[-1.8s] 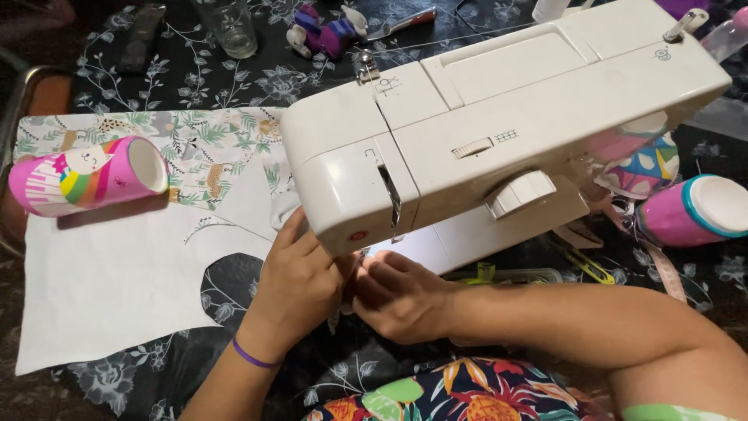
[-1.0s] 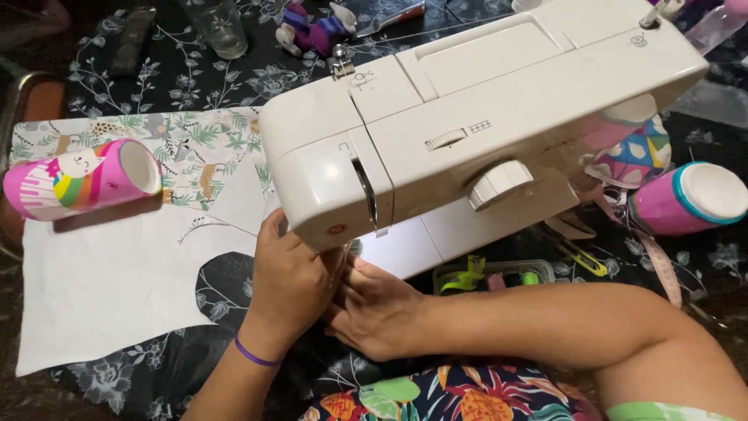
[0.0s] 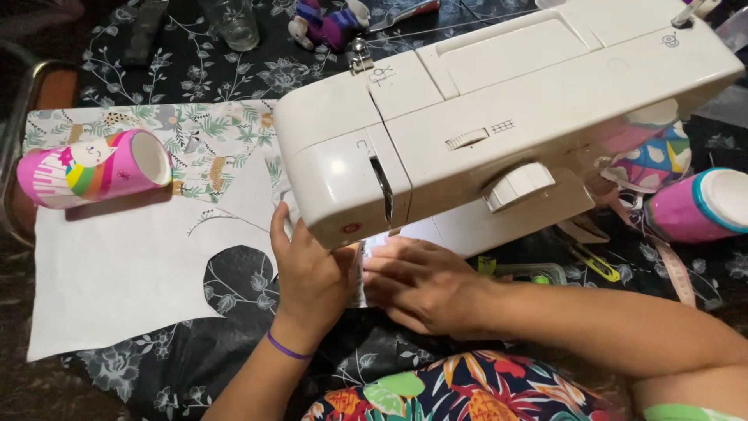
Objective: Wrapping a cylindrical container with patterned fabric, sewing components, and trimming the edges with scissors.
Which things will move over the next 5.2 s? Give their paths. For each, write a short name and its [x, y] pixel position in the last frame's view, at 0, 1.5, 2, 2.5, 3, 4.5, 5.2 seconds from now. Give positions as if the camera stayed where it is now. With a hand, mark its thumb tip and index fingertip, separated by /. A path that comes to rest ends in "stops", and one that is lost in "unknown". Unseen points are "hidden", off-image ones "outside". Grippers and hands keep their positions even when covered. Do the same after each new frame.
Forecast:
small leaf-patterned fabric piece with white backing: [359, 267] [364, 271] [369, 270] [369, 274] [370, 273] [379, 265] [357, 264]
left hand: [354, 235]/[352, 232] [373, 234]/[345, 212] [371, 241]/[371, 223] [371, 236]/[373, 227] [367, 253]/[366, 267] [383, 255]/[382, 257] [338, 239]/[340, 232]
right hand: [376, 308]/[360, 289] [444, 217]/[440, 211] [446, 224]/[443, 220] [416, 218]/[414, 217] [416, 215]/[420, 217] [416, 226]/[437, 239] [384, 297]/[357, 268]

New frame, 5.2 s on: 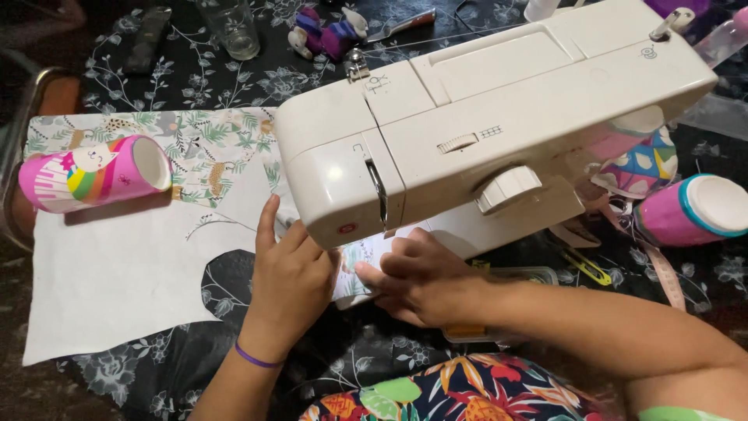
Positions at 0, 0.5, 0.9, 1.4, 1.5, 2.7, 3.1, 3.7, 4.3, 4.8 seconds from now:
small leaf-patterned fabric piece with white backing: [353, 267] [352, 267] [353, 261] [351, 255] [352, 254] [303, 223] [308, 226] [309, 233] [314, 238] [308, 235]
left hand: [334, 241]/[336, 235] [347, 238]/[344, 234] [349, 235]/[346, 236] [344, 239]/[352, 246] [345, 242]/[353, 246] [350, 255]/[355, 251] [351, 257]/[354, 255] [349, 267]/[366, 250] [367, 288]/[367, 259] [382, 290]/[372, 262]
right hand: [379, 299]/[353, 270] [370, 309]/[342, 267] [382, 320]/[343, 269] [355, 333]/[343, 285] [355, 334]/[343, 284] [399, 255]/[389, 255] [405, 260]/[394, 257] [382, 266]/[375, 247] [381, 267]/[375, 243] [399, 244]/[402, 243]

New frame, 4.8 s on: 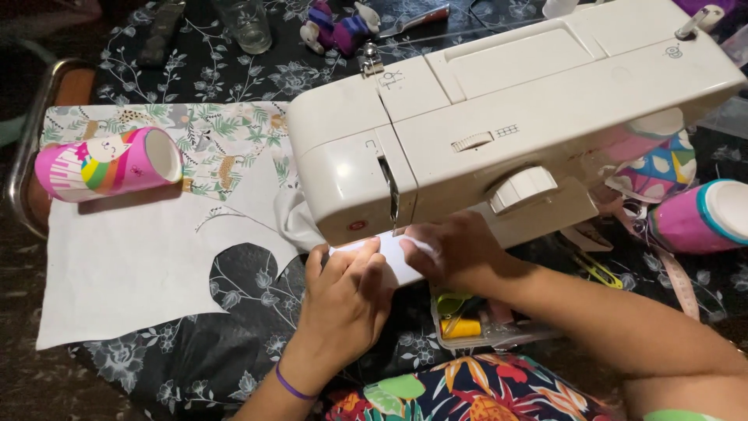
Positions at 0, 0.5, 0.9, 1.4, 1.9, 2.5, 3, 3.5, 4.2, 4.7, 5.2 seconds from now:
small leaf-patterned fabric piece with white backing: [316, 232] [314, 229] [312, 232] [318, 233] [318, 230] [341, 240] [347, 244] [347, 241] [357, 251] [354, 248] [360, 249]
left hand: [389, 288]/[379, 260] [382, 297]/[377, 261] [384, 304]/[375, 258] [389, 299]/[380, 253] [380, 285]/[377, 264] [381, 284]/[375, 265] [380, 284]/[376, 262] [381, 288]/[376, 259] [343, 250]/[342, 251] [333, 230]/[331, 234] [355, 237]/[344, 242]
right hand: [407, 243]/[410, 242] [438, 190]/[427, 187] [452, 188]/[446, 188] [464, 199]/[460, 201] [456, 199]/[455, 203] [452, 209]/[454, 215] [455, 217]/[459, 226] [453, 221]/[459, 232] [427, 198]/[437, 212] [410, 221]/[426, 226] [402, 289]/[383, 246]

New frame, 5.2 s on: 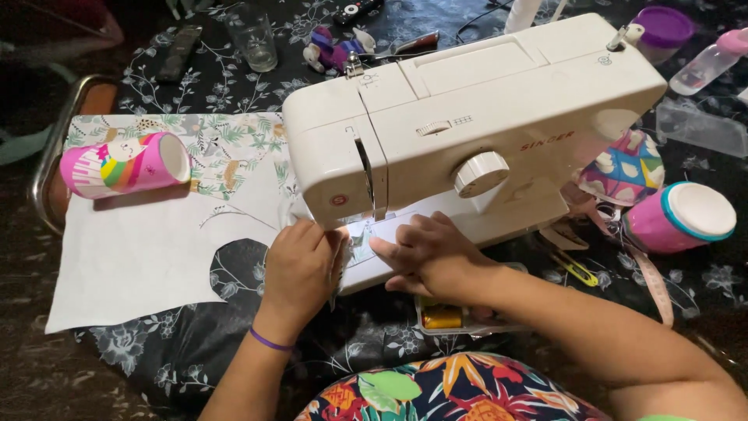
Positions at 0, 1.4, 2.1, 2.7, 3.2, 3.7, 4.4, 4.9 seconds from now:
left hand: [344, 233]/[334, 239] [361, 239]/[355, 247] [354, 243]/[358, 241] [363, 242]/[359, 237] [364, 239]/[365, 237] [362, 242]/[360, 238] [358, 231]/[351, 246] [359, 232]/[355, 239]
right hand: [388, 285]/[371, 245] [376, 312]/[360, 256] [380, 286]/[370, 234] [377, 292]/[376, 236] [381, 285]/[382, 228] stops

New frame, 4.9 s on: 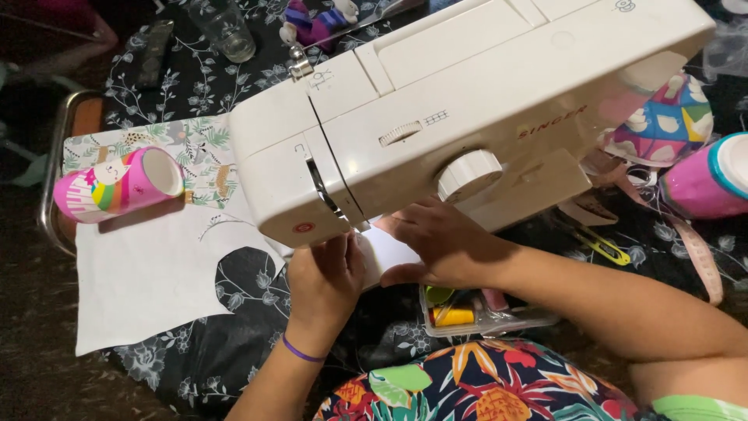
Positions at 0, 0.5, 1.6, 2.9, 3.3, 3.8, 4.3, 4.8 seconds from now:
small leaf-patterned fabric piece with white backing: [353, 248] [349, 247] [298, 230] [305, 232] [307, 230] [307, 232] [307, 234] [312, 236]
left hand: [350, 236]/[347, 244] [349, 234]/[347, 241] [349, 236]/[346, 237] [354, 245]/[359, 236] [361, 246]/[365, 228] [360, 242]/[364, 228] [358, 246]/[359, 231] [340, 229]/[342, 238]
right hand: [377, 285]/[377, 230] [378, 250]/[396, 223] [513, 195]/[513, 187] [521, 192]/[521, 182] [522, 197]/[527, 173] [525, 197]/[529, 170] [434, 217]/[434, 208] [429, 179]/[438, 189]

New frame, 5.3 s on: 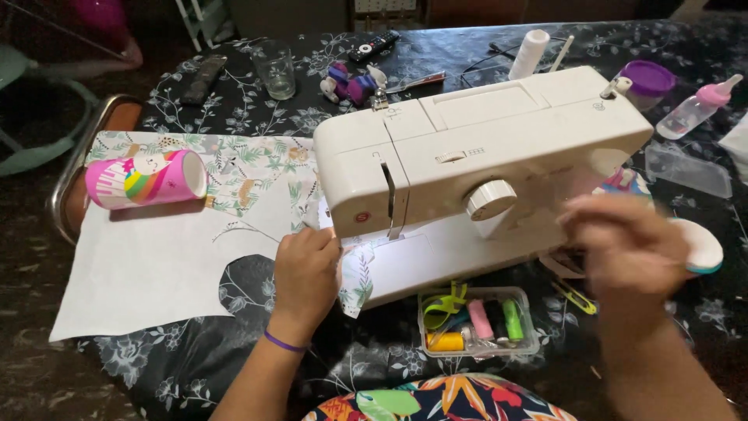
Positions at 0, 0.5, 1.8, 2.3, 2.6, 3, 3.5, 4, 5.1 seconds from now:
small leaf-patterned fabric piece with white backing: [348, 267] [347, 266] [285, 276] [250, 297] [232, 306] [197, 326] [271, 340] [264, 331] [246, 331]
yellow thread snips: [575, 297] [575, 297] [575, 297] [575, 297] [575, 297] [575, 297] [567, 287] [416, 368] [288, 327]
left hand: [328, 247]/[331, 261] [336, 243]/[327, 263] [261, 290]/[280, 281] [224, 325]/[240, 310] [208, 349]/[220, 319] [176, 369]/[191, 354] [295, 321]/[282, 274] [265, 313]/[270, 303] [256, 332]/[257, 337]
right hand: [570, 219]/[560, 208] [621, 104]/[613, 101] [610, 92]/[595, 100] [602, 140]/[593, 111] [605, 133]/[586, 105] [613, 182]/[620, 151] [572, 299]/[579, 298] [441, 366]/[421, 360] [305, 326]/[309, 349]

